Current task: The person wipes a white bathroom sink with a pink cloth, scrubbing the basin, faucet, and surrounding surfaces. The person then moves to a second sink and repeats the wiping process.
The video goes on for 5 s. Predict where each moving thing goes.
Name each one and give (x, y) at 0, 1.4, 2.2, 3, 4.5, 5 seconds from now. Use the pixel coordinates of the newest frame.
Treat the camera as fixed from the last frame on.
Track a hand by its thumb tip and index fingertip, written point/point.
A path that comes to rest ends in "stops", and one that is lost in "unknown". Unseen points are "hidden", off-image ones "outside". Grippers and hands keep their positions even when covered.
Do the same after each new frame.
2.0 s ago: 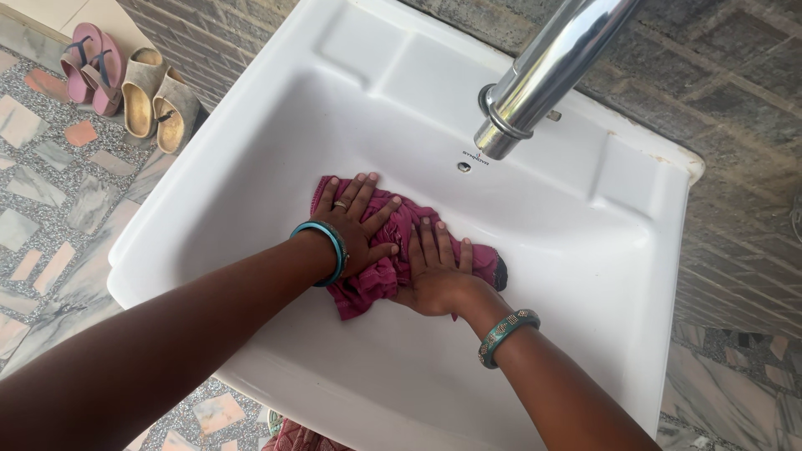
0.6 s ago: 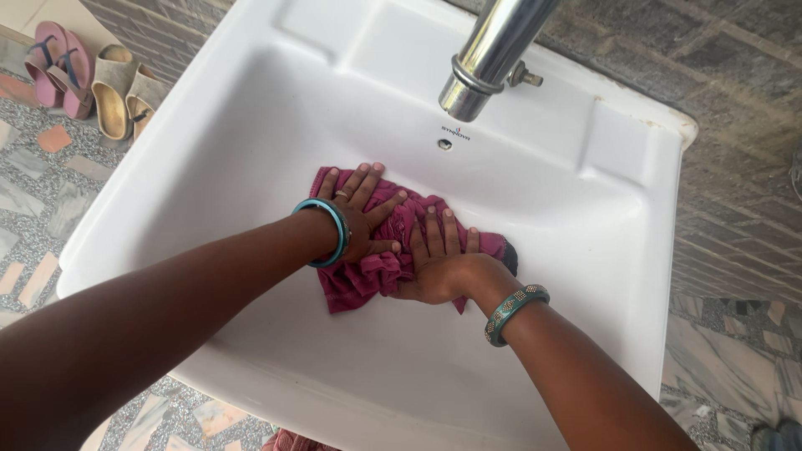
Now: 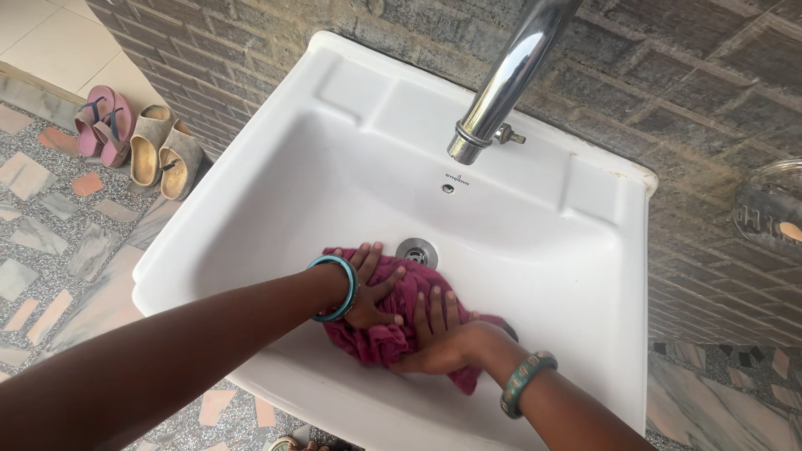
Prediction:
pink cloth: (406, 313) (414, 270) (403, 322) (408, 325) (414, 318) (418, 328)
left hand: (402, 324)/(402, 272) (419, 281)/(413, 228) (408, 274)/(403, 275) (424, 279)/(424, 267) (421, 286)/(419, 263) (427, 299)/(433, 257)
right hand: (391, 366)/(421, 304) (401, 326)/(427, 261) (462, 302)/(466, 290) (466, 329)/(444, 307) (445, 333)/(442, 289) (450, 338)/(458, 308)

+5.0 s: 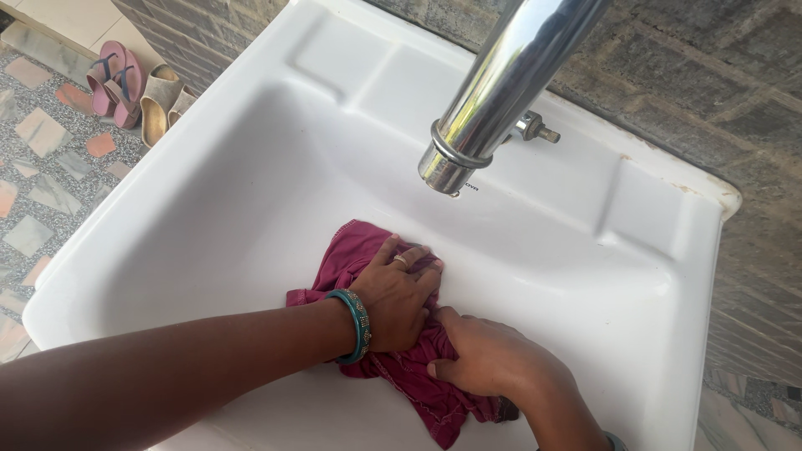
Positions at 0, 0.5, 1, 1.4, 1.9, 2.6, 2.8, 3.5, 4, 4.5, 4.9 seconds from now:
pink cloth: (403, 351) (403, 355) (403, 345) (408, 357) (406, 360) (409, 358) (409, 357) (411, 370) (423, 365) (494, 320) (496, 321)
left hand: (420, 315)/(432, 265) (420, 329)/(431, 278) (424, 296)/(414, 251) (398, 328)/(400, 282) (391, 343)/(419, 291) (393, 337)/(423, 292) (392, 340)/(426, 291) (426, 353)/(439, 349) (461, 301)/(459, 280) (598, 337)/(608, 312) (596, 337)/(599, 320)
right hand: (437, 372)/(454, 331) (435, 372)/(448, 326) (436, 365)/(444, 289) (440, 369)/(430, 305) (441, 382)/(446, 343) (437, 377)/(444, 332) (437, 378)/(446, 333) (465, 344)/(477, 346) (459, 343)/(448, 344) (745, 241)/(728, 230) (620, 223)/(610, 213)

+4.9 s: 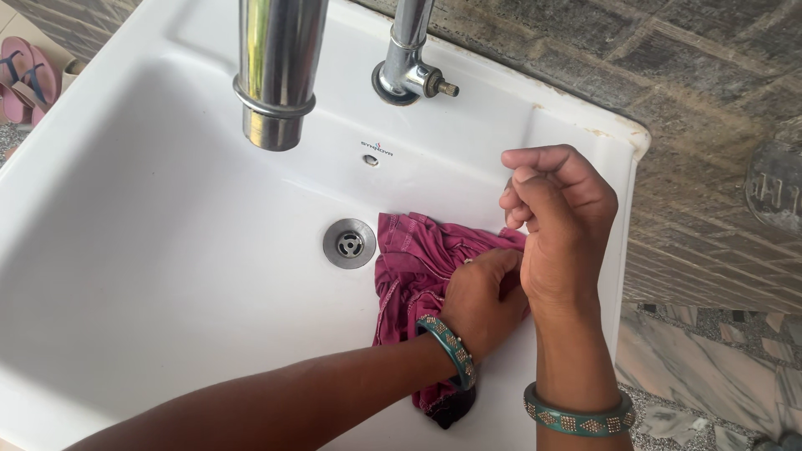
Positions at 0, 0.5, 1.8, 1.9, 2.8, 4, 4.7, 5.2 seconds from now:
pink cloth: (432, 286) (378, 278) (357, 282) (359, 286) (330, 241) (369, 260) (311, 251) (309, 335)
left hand: (525, 288)/(527, 271) (422, 341)/(418, 335) (340, 322)/(349, 277) (320, 329)/(343, 241) (308, 272)/(328, 187) (451, 309)/(469, 254) (311, 291)/(290, 205) (252, 358)/(276, 325)
right hand: (521, 173)/(512, 164) (429, 234)/(433, 218) (377, 284)/(396, 244) (399, 290)/(441, 252) (364, 305)/(404, 245) (470, 151)/(452, 144) (315, 285)/(307, 219) (303, 353)/(323, 337)

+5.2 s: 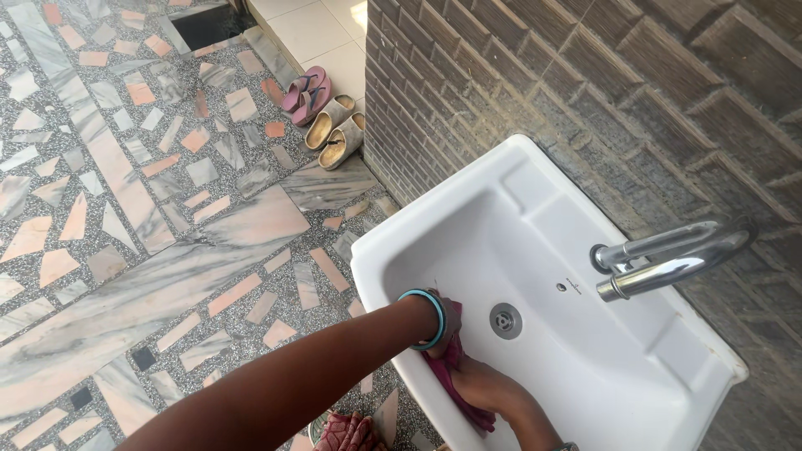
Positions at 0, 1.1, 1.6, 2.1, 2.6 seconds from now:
pink cloth: (454, 361) outside outside outside outside
left hand: (425, 353)/(434, 341) outside outside outside outside
right hand: (448, 369)/(450, 367) outside outside outside outside

